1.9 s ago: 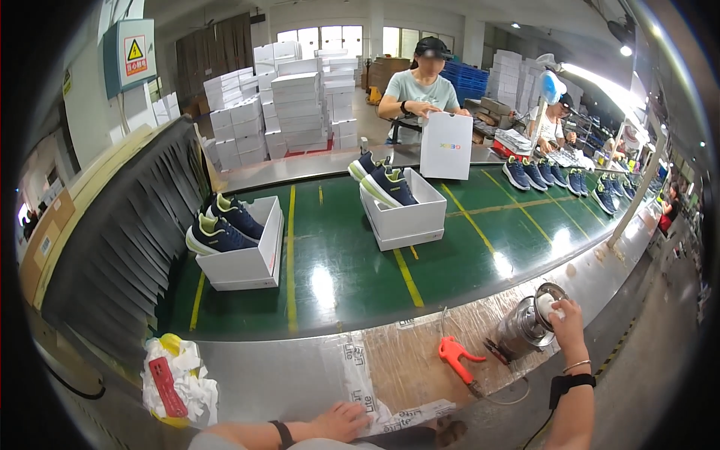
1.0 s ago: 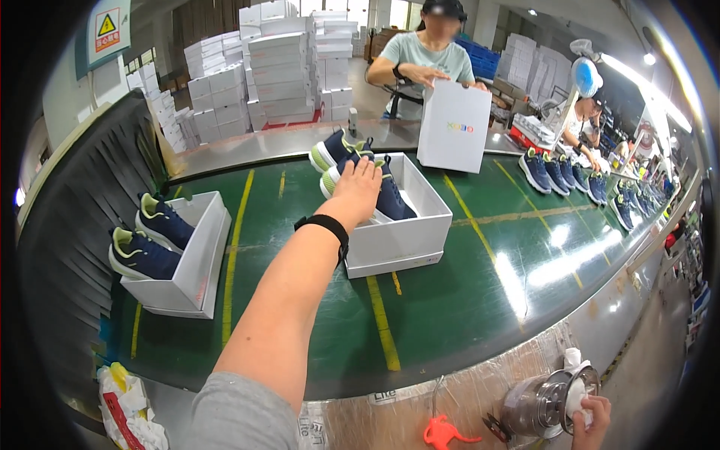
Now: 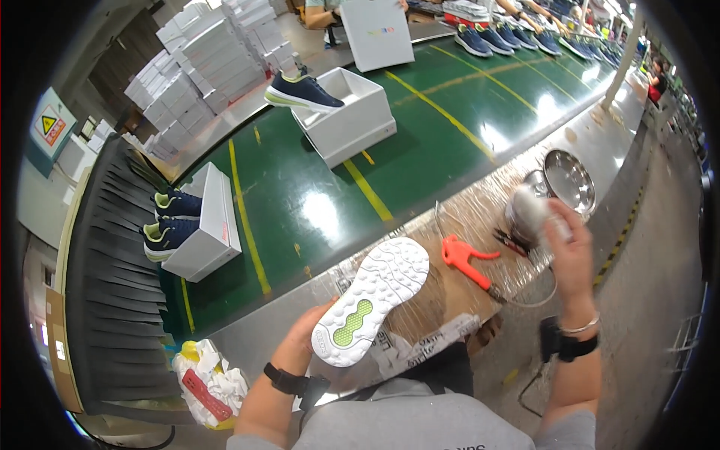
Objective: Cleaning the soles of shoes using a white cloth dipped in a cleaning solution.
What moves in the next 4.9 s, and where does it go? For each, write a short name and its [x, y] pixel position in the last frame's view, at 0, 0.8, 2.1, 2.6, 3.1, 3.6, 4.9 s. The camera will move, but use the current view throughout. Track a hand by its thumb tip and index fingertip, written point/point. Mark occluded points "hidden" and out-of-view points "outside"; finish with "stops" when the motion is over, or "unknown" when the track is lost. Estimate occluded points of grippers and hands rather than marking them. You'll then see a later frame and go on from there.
white cleaning cloth: [540, 216] [394, 316] [398, 275] [419, 235] [409, 234] [394, 251] [420, 230]
navy sneaker with white sole: [371, 299] [375, 312] [379, 311] [385, 306] [380, 308] [379, 311] [385, 308]
left hand: [337, 297]/[356, 304] [339, 311]/[356, 319] [348, 298]/[359, 312] [353, 297]/[361, 312] [356, 292]/[365, 308] [357, 297]/[365, 312] [362, 292]/[368, 307]
right hand: [547, 223]/[545, 207] [416, 341]/[399, 327] [418, 299]/[404, 285] [432, 253]/[424, 235] [426, 254]/[418, 235] [414, 277]/[401, 258] [436, 253]/[426, 231]

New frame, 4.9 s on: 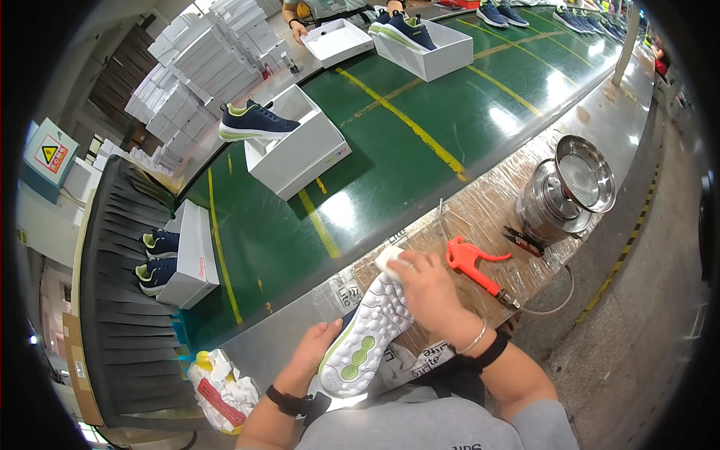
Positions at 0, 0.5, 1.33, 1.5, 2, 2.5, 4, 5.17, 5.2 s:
white cleaning cloth: [390, 260] [354, 282] [379, 299] [437, 252] [429, 239] [429, 288] [422, 244] [409, 291] [409, 291]
navy sneaker with white sole: [367, 333] [366, 316] [375, 306] [381, 307] [385, 302] [252, 201] [207, 182] stops
navy sneaker with white sole: [258, 123] [258, 123] [258, 123] [258, 123] [258, 123] [258, 123] [250, 131] [431, 283] [433, 282]
left hand: [338, 320]/[348, 334] [348, 300]/[361, 315] [351, 294]/[362, 308] [353, 292]/[364, 304] [352, 291]/[363, 304] [240, 206]/[236, 206] [228, 129]/[223, 127] [337, 228]/[345, 237] [338, 229]/[347, 239]
right hand: [411, 285]/[398, 261] [385, 308]/[360, 291] [410, 322]/[391, 308] [447, 272]/[436, 250] [440, 262]/[432, 242] [443, 293]/[435, 274] [442, 252]/[435, 236] [425, 310]/[413, 295] [424, 310]/[412, 294]

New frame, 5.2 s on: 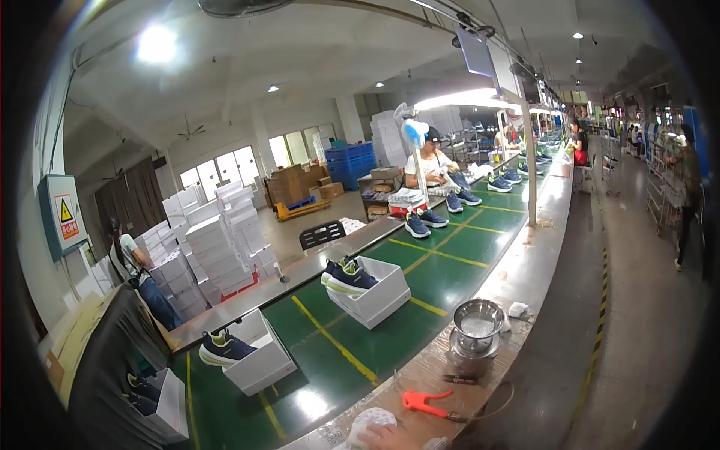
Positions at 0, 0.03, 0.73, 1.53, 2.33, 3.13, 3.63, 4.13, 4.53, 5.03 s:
white cleaning cloth: [359, 434] [359, 434] [366, 431] [355, 443] [376, 406] [390, 426] [361, 418] [336, 444] [347, 430] [407, 436]
navy sneaker with white sole: [372, 425] [373, 424] [368, 435] outside outside outside outside [377, 445] outside [364, 443]
left hand: [306, 393]/[312, 401] [307, 393]/[313, 402] [330, 382]/[339, 390] [330, 408]/[343, 416] outside outside [343, 448]/outside [345, 449]/outside [347, 443]/outside [334, 445]/[348, 449]
right hand: [374, 446]/[363, 436] [373, 446]/[362, 436] [378, 443]/[368, 433] outside/[355, 443] [391, 412]/[379, 400] [406, 436]/[393, 427] [379, 431]/[362, 419] outside/[340, 446] [373, 439]/[349, 428] [435, 443]/[413, 438]

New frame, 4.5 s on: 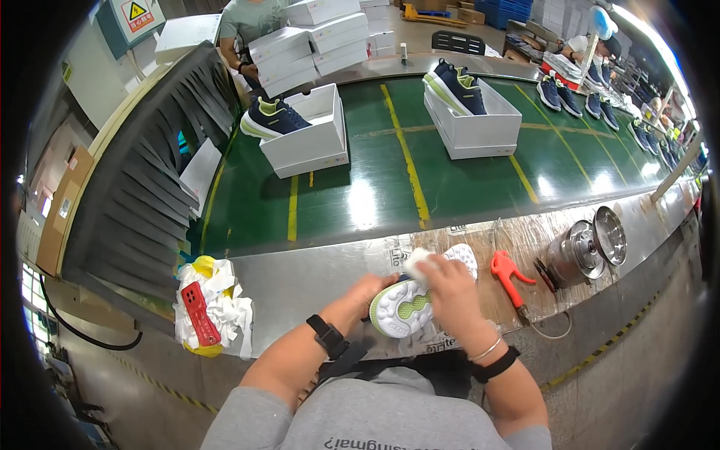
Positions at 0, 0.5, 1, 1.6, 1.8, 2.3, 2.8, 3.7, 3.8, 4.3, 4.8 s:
white cleaning cloth: [417, 263] [472, 309] [437, 283] [432, 286] [402, 312] [435, 286] [466, 278] [443, 279] [465, 266] [393, 299] hidden
navy sneaker with white sole: [419, 295] [416, 279] [414, 281] [416, 283] [417, 282] [416, 282] [418, 280] [412, 281] [413, 280] [413, 273] [397, 263]
left hand: [399, 272]/[403, 286] [384, 268]/[395, 281] [380, 268]/[387, 280] [384, 271]/[388, 282] [384, 270]/[389, 282] [384, 269]/[390, 281] [386, 268]/[393, 281] [376, 271]/[384, 282] [377, 271]/[385, 282] [368, 262]/[378, 275] [354, 260]/[366, 267]
right hand: [436, 289]/[423, 262] [488, 336]/[478, 317] [448, 310]/[438, 290] [446, 314]/[434, 292] [417, 342]/[404, 324] [444, 318]/[438, 295] [473, 307]/[469, 282] [453, 305]/[448, 283] [469, 289]/[467, 268] [408, 335]/[398, 314] [465, 256]/[463, 232]

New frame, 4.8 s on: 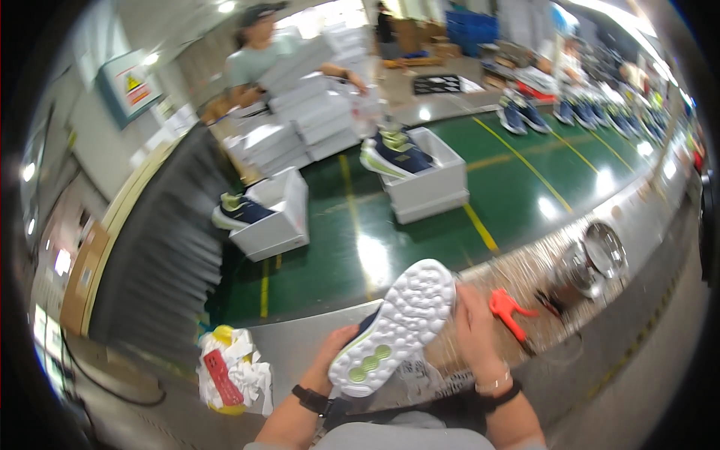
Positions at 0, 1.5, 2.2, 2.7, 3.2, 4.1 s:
white cleaning cloth: hidden [415, 305] [443, 314] [456, 311] [471, 309] [440, 293]
navy sneaker with white sole: [393, 326] [248, 220] [224, 222] stops
navy sneaker with white sole: [397, 156] [397, 156] [397, 156] [383, 157] [399, 307] [397, 352]
left hand: [356, 327]/[369, 331] [243, 209]/[237, 210] [373, 155]/[374, 144] [371, 165]/[367, 157] [369, 294]/[386, 304] [376, 343]/[384, 354]
right hand: [458, 310]/[453, 288] [429, 311]/[426, 300] [455, 327]/[453, 311] [470, 322]/[467, 307] [484, 328]/[484, 307] [451, 312]/[444, 294]

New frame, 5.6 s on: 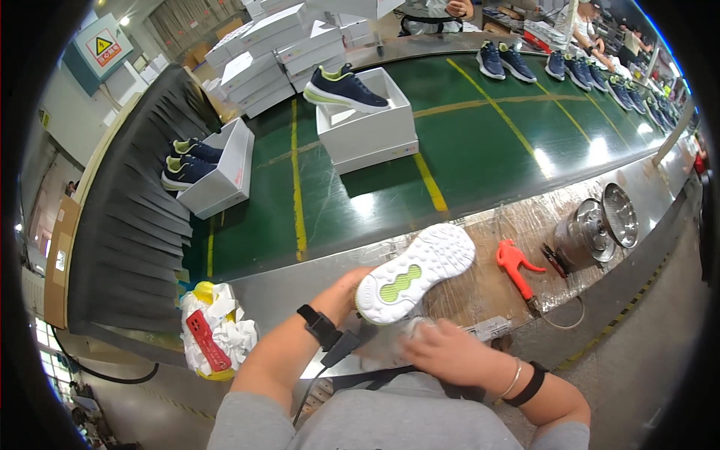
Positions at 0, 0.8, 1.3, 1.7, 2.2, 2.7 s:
white cleaning cloth: [388, 341] [378, 289] [473, 241] [468, 263] [478, 261] [466, 246]
navy sneaker with white sole: [415, 273] [416, 269] [404, 284] [324, 118] [331, 127] [332, 138]
left hand: [376, 272]/[388, 278] [390, 267]/[398, 276] [382, 259]/[389, 276] [293, 129]/[285, 121] [315, 124]/[311, 123] [315, 107]/[313, 103]
right hand: [435, 356]/[411, 347] [402, 316]/[385, 296] [481, 260]/[476, 243] [481, 273]/[477, 257] [492, 268]/[488, 254] [485, 260]/[481, 247]

